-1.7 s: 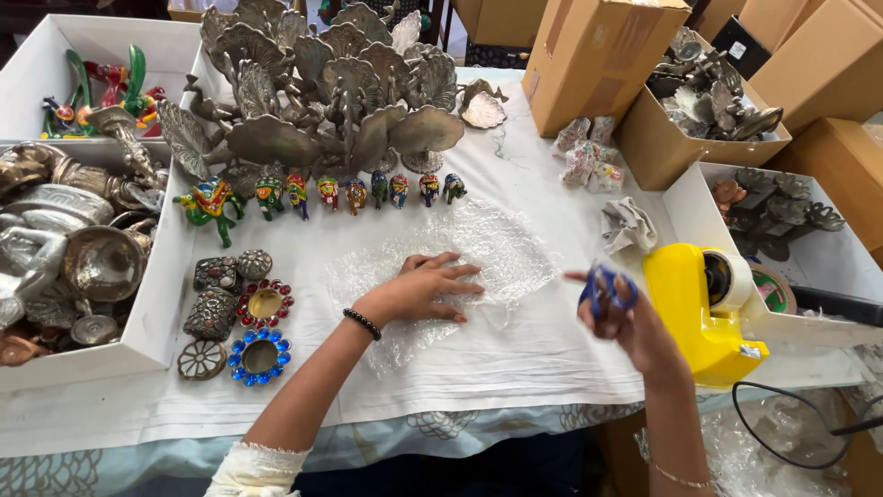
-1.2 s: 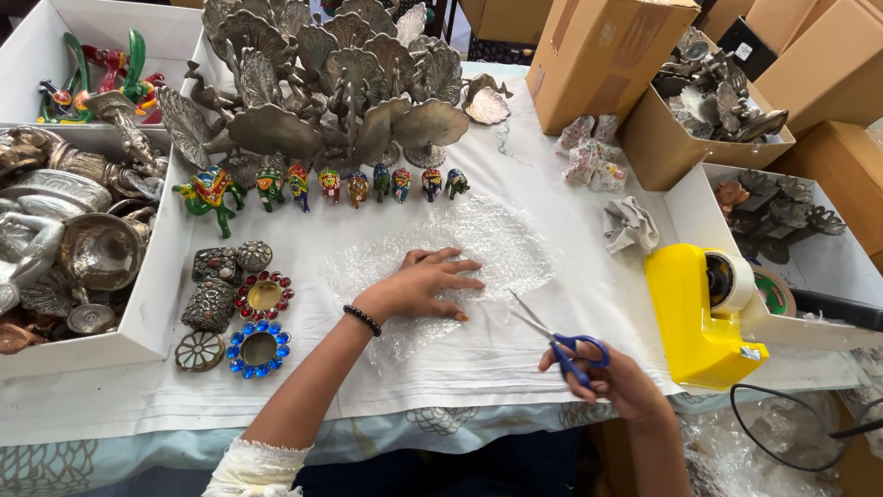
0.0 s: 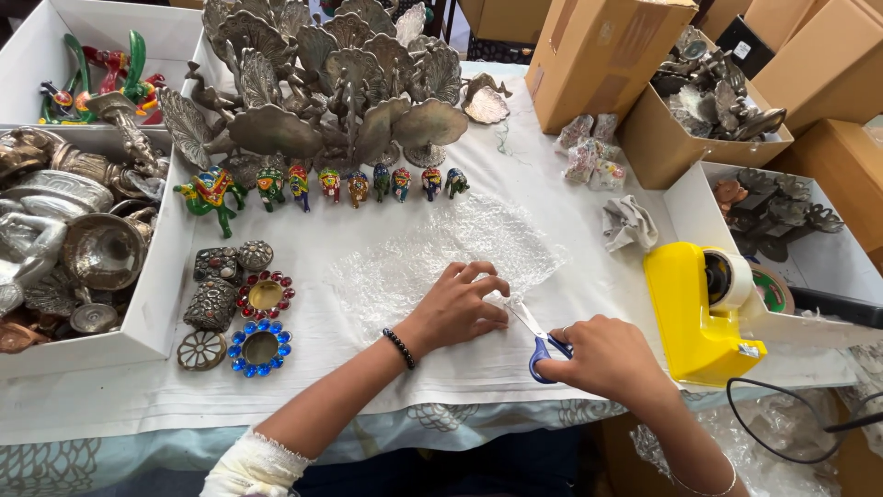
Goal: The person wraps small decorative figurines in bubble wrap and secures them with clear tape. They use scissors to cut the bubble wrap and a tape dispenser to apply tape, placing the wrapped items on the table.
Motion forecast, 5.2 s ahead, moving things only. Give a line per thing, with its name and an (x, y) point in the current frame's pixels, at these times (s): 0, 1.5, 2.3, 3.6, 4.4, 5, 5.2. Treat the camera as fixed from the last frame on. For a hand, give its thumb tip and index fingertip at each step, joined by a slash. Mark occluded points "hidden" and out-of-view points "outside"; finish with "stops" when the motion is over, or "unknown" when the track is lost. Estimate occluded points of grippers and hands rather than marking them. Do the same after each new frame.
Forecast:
blue-handled scissors: (538, 338) (466, 249) (455, 243) (458, 242) (458, 249) (596, 199) (607, 197)
clear bubble wrap sheet: (448, 269) (411, 275) (418, 274) (418, 274) (418, 274) (418, 274) (438, 289)
left hand: (502, 330)/(501, 325) (506, 327)/(507, 322) (158, 240)/(158, 231) (103, 323)/(131, 321) (309, 277)/(319, 270) (460, 319)/(445, 315) (447, 299)/(442, 311)
right hand: (548, 367)/(552, 346) (461, 267)/(451, 251) (452, 258)/(442, 253) (455, 256)/(445, 250) (452, 272)/(447, 250) (570, 203)/(570, 195) (600, 204)/(583, 193)

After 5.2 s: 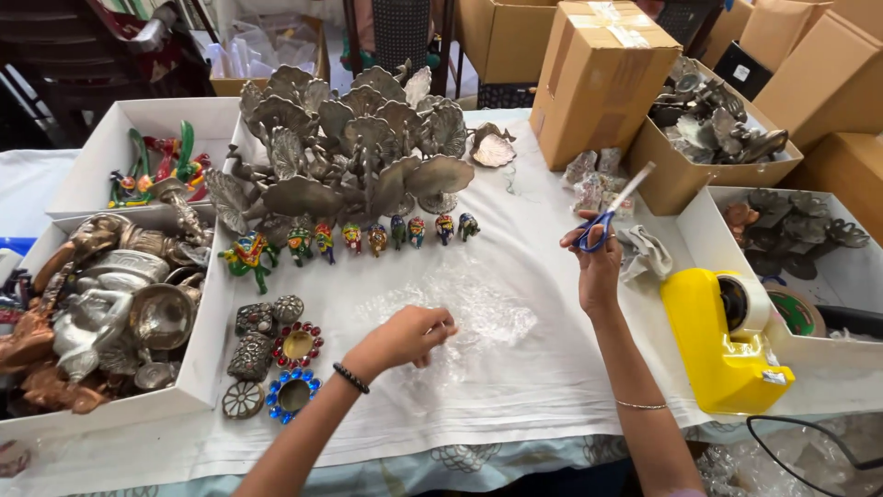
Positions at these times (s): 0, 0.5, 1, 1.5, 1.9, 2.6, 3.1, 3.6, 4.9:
blue-handled scissors: (606, 218) (553, 346) (563, 380) (569, 371) (569, 374) (545, 363) (536, 353) (532, 353) (521, 334)
clear bubble wrap sheet: (448, 318) (448, 297) (447, 328) (446, 326) (443, 328) (447, 327) stops
left hand: (456, 326)/(452, 339) (455, 340)/(486, 294) (466, 363)/(514, 312) (479, 363)/(521, 313) (481, 364)/(522, 318) (480, 367)/(527, 311) (480, 368)/(523, 309) (480, 370)/(529, 306) (479, 368)/(521, 304)
right hand: (599, 225)/(583, 216) (573, 361)/(553, 358) (573, 386)/(573, 404) (578, 372)/(577, 398) (578, 370)/(575, 399) (549, 378)/(550, 385) (539, 361)/(546, 376) (530, 362)/(542, 375) (523, 333)/(528, 353)

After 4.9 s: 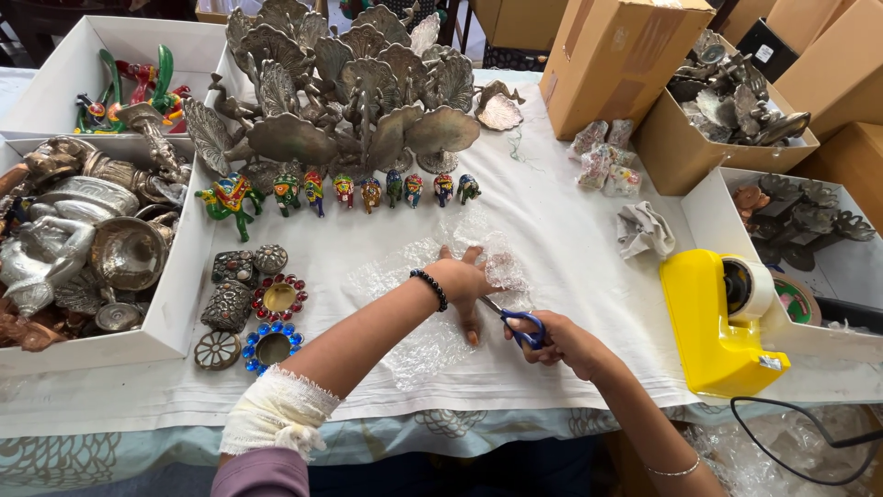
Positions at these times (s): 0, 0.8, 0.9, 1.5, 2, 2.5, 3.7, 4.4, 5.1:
blue-handled scissors: (510, 319) (498, 315) (496, 313) (494, 309) (492, 307) (485, 299) (473, 289) (462, 278) (449, 265)
left hand: (465, 351)/(512, 288) (440, 299)/(465, 269) (439, 301)/(463, 269) (443, 300)/(470, 260) (443, 295)/(459, 266) (443, 296)/(456, 265) (441, 297)/(455, 264) (434, 288)/(461, 252) (435, 290)/(422, 249)
right hand: (513, 318)/(516, 339) (504, 318)/(504, 338) (501, 319)/(503, 338) (498, 312)/(499, 331) (499, 309)/(495, 331) (488, 298)/(484, 321) (463, 278)/(464, 302) (448, 265)/(455, 290) (448, 266)/(449, 285)

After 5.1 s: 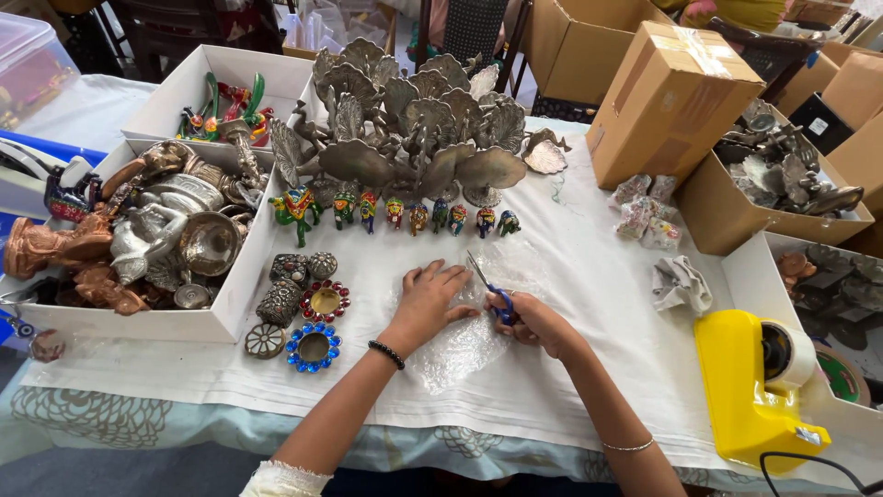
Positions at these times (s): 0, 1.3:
clear bubble wrap sheet: (466, 315) (424, 332)
left hand: (475, 314)/(466, 273) (458, 270)/(463, 268)
right hand: (492, 291)/(489, 310) (496, 325)/(463, 314)

